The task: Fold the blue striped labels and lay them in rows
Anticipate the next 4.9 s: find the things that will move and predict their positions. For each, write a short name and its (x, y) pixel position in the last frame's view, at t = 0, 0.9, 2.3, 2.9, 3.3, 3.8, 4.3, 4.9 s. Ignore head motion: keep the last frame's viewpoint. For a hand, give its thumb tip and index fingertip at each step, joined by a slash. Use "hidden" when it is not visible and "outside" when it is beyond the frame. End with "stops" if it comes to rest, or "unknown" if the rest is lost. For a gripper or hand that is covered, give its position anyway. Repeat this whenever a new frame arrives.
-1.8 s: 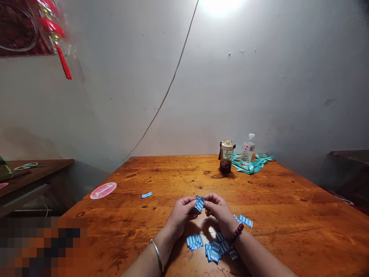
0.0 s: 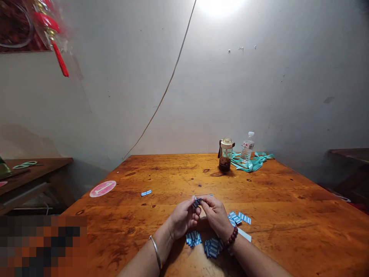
stack of blue striped labels: (197, 202) (199, 199) (209, 197) (196, 200) (196, 199) (205, 209) (201, 208) (201, 209)
left hand: (194, 197)/(201, 204) (199, 200)/(199, 205) (198, 198)/(201, 198) (198, 199)/(198, 202) (198, 199)/(198, 201) (206, 207)/(206, 211) (202, 202)/(201, 205) (203, 205)/(202, 209)
right hand: (202, 201)/(195, 201) (203, 199)/(199, 199) (213, 192)/(213, 194) (218, 203)/(217, 203) (224, 221)/(223, 219) (207, 205)/(206, 204) (205, 203)/(203, 204) (203, 204)/(204, 206)

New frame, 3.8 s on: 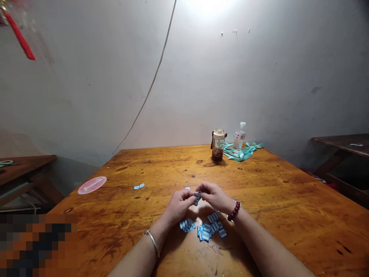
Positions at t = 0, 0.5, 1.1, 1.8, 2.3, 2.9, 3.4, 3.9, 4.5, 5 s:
stack of blue striped labels: (197, 199) (193, 198) (193, 199) (192, 200) (190, 197) (192, 193) (194, 192) (193, 193) (199, 185) (213, 184)
left hand: (198, 197)/(198, 200) (194, 192)/(193, 195) (195, 195)/(194, 199) (193, 192)/(197, 197) (190, 192)/(195, 195) (189, 189)/(196, 195) (194, 193)/(195, 195) (193, 190)/(194, 195) (189, 188)/(190, 190) (182, 184)/(183, 185)
right hand: (199, 194)/(198, 194) (197, 193)/(195, 194) (195, 194)/(196, 196) (196, 194)/(196, 196) (196, 193)/(194, 192) (199, 190)/(197, 192) (198, 189)/(198, 190) (197, 190)/(194, 191) (202, 182)/(203, 186) (215, 184)/(215, 184)

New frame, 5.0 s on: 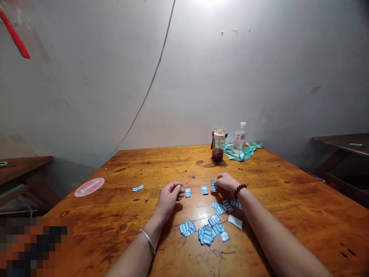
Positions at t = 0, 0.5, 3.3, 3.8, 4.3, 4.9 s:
left hand: (182, 185)/(183, 186) (187, 191)/(188, 192) (186, 191)/(188, 196) (186, 191)/(188, 195) (182, 187)/(182, 195) (185, 188)/(184, 196)

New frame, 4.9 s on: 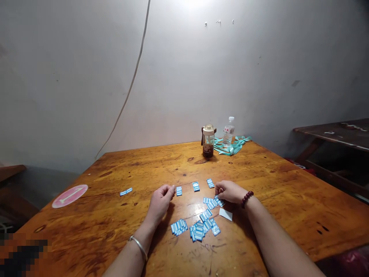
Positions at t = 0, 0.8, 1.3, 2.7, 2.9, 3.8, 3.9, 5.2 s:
bunch of blue striped labels: (219, 201) (189, 200) (182, 196) (188, 202) (189, 201) (184, 196) (184, 197) (189, 204)
left hand: (175, 188)/(175, 196) (190, 197)/(191, 202) (183, 192)/(184, 196) (190, 197)/(192, 200) (190, 197)/(193, 200) (184, 193)/(185, 196) (184, 193)/(185, 197) (189, 198)/(191, 203)
right hand: (220, 197)/(218, 196) (202, 206)/(200, 202) (208, 210)/(204, 211) (192, 195)/(195, 200) (192, 195)/(194, 200) (229, 199)/(224, 196) (229, 198)/(222, 194) (191, 199)/(193, 200)

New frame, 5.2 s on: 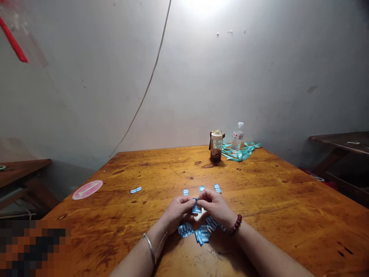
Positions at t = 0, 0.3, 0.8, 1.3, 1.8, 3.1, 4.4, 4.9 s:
bunch of blue striped labels: (197, 206) (197, 208) (193, 199) (188, 197) (190, 199) (197, 202) stops
blue striped label: (215, 206) (215, 206) (215, 206) (213, 205) (212, 198) hidden hidden hidden
left hand: (197, 201)/(198, 206) (197, 202)/(197, 209) (194, 198)/(194, 200) (189, 195)/(189, 195) (191, 197)/(191, 197) (195, 199)/(197, 202) stops
right hand: (198, 202)/(200, 203) (198, 204)/(200, 203) (213, 189)/(215, 191) (217, 206)/(211, 203) (212, 200)/(209, 192) (199, 203)/(198, 203) (197, 206)/(197, 196) (200, 198)/(201, 194)

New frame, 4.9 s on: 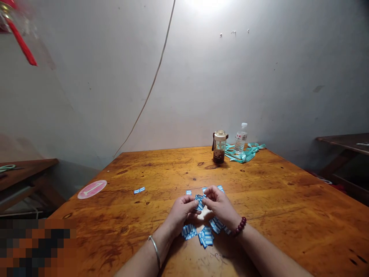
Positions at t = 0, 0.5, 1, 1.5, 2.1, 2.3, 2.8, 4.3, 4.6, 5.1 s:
left hand: (200, 201)/(198, 203) (199, 200)/(198, 203) (198, 199)/(199, 201) (198, 200)/(198, 201) (201, 202)/(202, 204) (200, 202)/(201, 204) (202, 203)/(202, 206) (203, 201)/(206, 206) (200, 200)/(202, 201) (196, 196)/(197, 198)
right hand: (203, 200)/(205, 195) (204, 199)/(202, 202) (203, 199)/(207, 204) (204, 201)/(208, 205) (205, 200)/(207, 202) (205, 199)/(207, 201) (203, 199)/(206, 201) (203, 201)/(203, 198) (212, 189)/(212, 190) (237, 225)/(233, 218)

